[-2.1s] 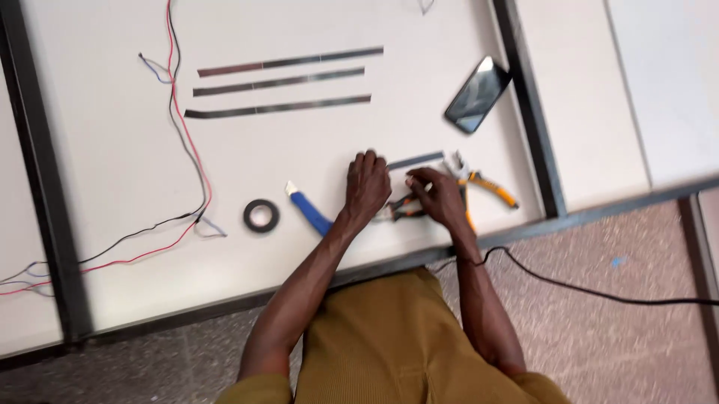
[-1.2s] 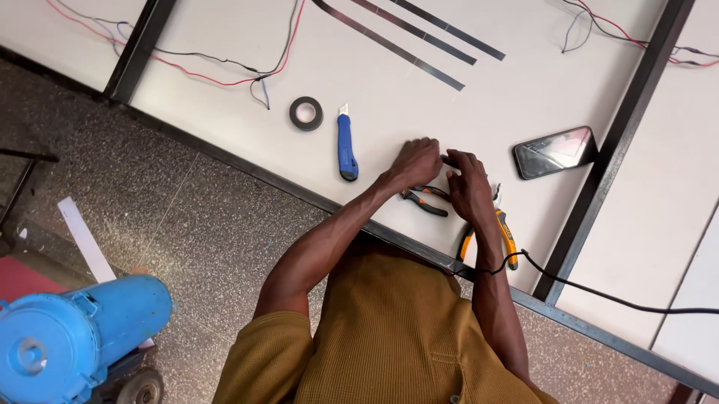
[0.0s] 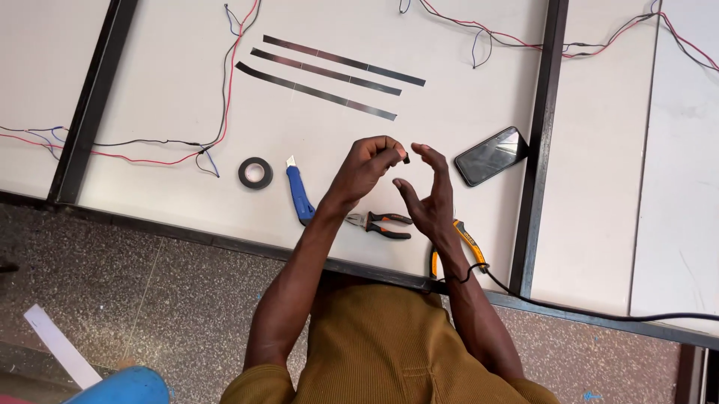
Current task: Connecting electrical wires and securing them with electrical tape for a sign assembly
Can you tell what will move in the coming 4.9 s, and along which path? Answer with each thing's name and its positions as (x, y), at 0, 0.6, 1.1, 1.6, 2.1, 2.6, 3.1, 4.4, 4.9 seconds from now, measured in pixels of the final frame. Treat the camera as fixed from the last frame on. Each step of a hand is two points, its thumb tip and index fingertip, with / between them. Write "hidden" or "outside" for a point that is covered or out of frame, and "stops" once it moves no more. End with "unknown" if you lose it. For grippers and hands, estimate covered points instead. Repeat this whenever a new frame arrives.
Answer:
short black electrical tape piece: (406, 158) (410, 177) (407, 176) (377, 176) (364, 175) (357, 178) (347, 169) (330, 153) (333, 154)
left hand: (403, 153)/(404, 159) (402, 172)/(404, 176) (394, 174)/(400, 177) (358, 177)/(370, 179) (360, 174)/(370, 170) (350, 174)/(356, 177) (349, 162)/(351, 166) (332, 143)/(332, 149) (334, 145)/(334, 151)
right hand: (395, 180)/(423, 146) (416, 178)/(413, 169) (412, 176)/(405, 168) (383, 174)/(378, 167) (365, 183)/(357, 182) (355, 184)/(347, 184) (348, 176)/(341, 177) (331, 158)/(326, 163) (335, 159)/(330, 164)

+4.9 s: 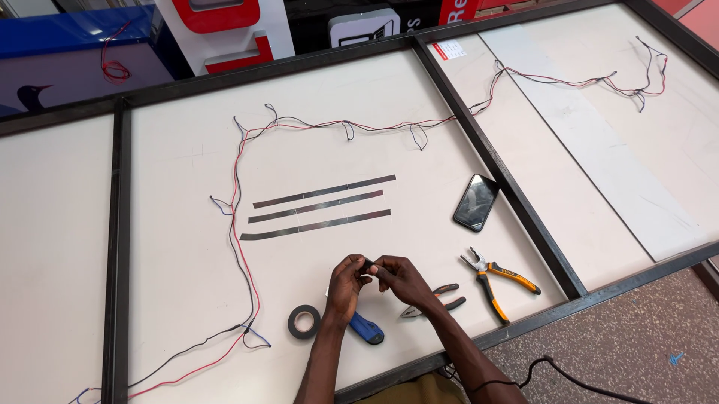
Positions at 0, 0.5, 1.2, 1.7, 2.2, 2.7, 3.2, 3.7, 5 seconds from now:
short black electrical tape piece: (366, 266) (372, 265) (414, 283) (466, 288) (447, 221) (430, 140) (422, 122) (423, 134) (426, 136)
left hand: (362, 258)/(364, 262) (375, 260)/(378, 259) (402, 273)/(400, 276) (437, 281)/(450, 289) (427, 215)/(435, 226) (430, 164)/(428, 164) (415, 125)/(408, 118) (418, 127)/(416, 129) (419, 133)/(424, 130)
right hand: (372, 268)/(369, 275) (376, 267)/(368, 274) (422, 272)/(404, 288) (475, 290)/(471, 297) (451, 223)/(449, 231) (432, 137)/(428, 136) (422, 126)/(420, 123) (423, 137)/(421, 136) (426, 133)/(426, 140)

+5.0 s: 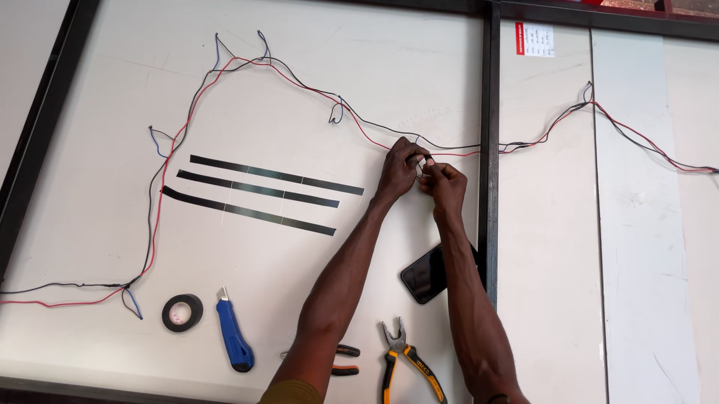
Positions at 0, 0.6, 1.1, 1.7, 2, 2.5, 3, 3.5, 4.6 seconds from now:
short black electrical tape piece: (427, 162) (426, 151) (433, 147) (429, 148) (434, 148) (431, 156) (431, 157) (431, 139) (442, 147)
right hand: (428, 159)/(425, 166) (424, 138)/(427, 151) (434, 130)/(430, 138) (425, 136)/(423, 142) (433, 127)/(433, 121) (440, 174)/(428, 139) (434, 161)/(428, 137) (439, 132)/(429, 134) (447, 140)/(445, 145)

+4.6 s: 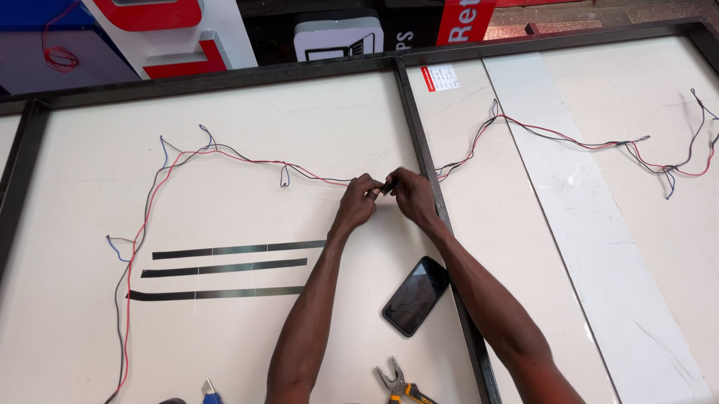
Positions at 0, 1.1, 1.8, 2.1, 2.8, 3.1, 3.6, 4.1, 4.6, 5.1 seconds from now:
short black electrical tape piece: (386, 186) (384, 204) (385, 187) (388, 203) (384, 185) (384, 186) (388, 207) (385, 187) (386, 210) (394, 201)
red and black wire harness: (381, 189) (381, 195) (380, 194) (384, 201) (379, 195) (381, 195) (384, 197) (380, 194) (385, 204) (391, 199)
left hand: (378, 190)/(386, 190) (378, 195)/(384, 197) (380, 203)/(380, 201) (382, 202)/(385, 207) (376, 201)/(382, 199) (378, 202)/(384, 196) (381, 198)/(389, 203) (378, 206)/(381, 196) (384, 206)/(386, 209) (384, 204)/(396, 199)
right hand: (389, 179)/(388, 184) (388, 202)/(383, 190) (386, 185)/(381, 185) (394, 207)/(383, 181) (387, 186)/(383, 184) (383, 189)/(382, 194) (400, 204)/(389, 187) (380, 186)/(379, 185) (392, 205)/(382, 185) (403, 200)/(388, 180)

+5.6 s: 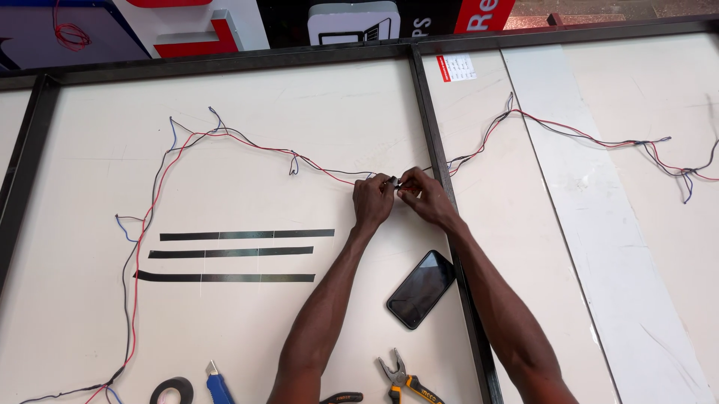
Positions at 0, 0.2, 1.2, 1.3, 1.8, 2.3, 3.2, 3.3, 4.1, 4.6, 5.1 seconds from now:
left hand: (388, 181)/(392, 184) (383, 172)/(384, 183) (390, 194)/(394, 193) (389, 186)/(389, 190) (382, 184)/(379, 187) (383, 197)/(393, 179) (387, 177)/(390, 175) (383, 180)/(387, 179) (385, 188)/(393, 189) (390, 184)/(391, 187) (385, 188)/(392, 174)
right hand: (400, 195)/(400, 181) (394, 192)/(389, 186) (394, 188)/(387, 191) (394, 187)/(387, 190) (390, 193)/(389, 184) (398, 191)/(391, 189) (399, 179)/(395, 179) (395, 183)/(390, 179) (403, 186)/(396, 189) (389, 195)/(392, 178) (393, 185)/(391, 185)

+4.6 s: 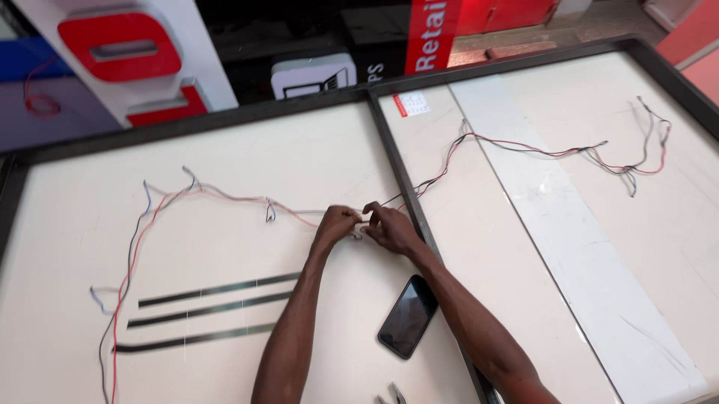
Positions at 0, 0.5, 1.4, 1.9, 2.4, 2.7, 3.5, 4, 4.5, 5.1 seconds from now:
black electrical tape strip: (257, 329) (257, 329) (257, 329) (257, 329) (257, 329) (257, 329) (262, 343) (254, 345) (252, 348) (236, 354)
left hand: (363, 219)/(364, 222) (358, 224)/(362, 210) (356, 221)/(354, 213) (361, 223)/(360, 228) (324, 229)/(321, 222) (275, 282)/(276, 278) (299, 327)/(297, 319) (306, 311)/(308, 316) (295, 315)/(294, 319) (267, 320)/(267, 321)
right hand: (362, 230)/(363, 213) (365, 220)/(364, 220) (366, 225)/(364, 226) (367, 223)/(363, 222) (380, 219)/(369, 204) (344, 272)/(338, 267) (311, 318)/(305, 317) (319, 311)/(312, 300) (306, 308)/(296, 305) (272, 325)/(271, 324)

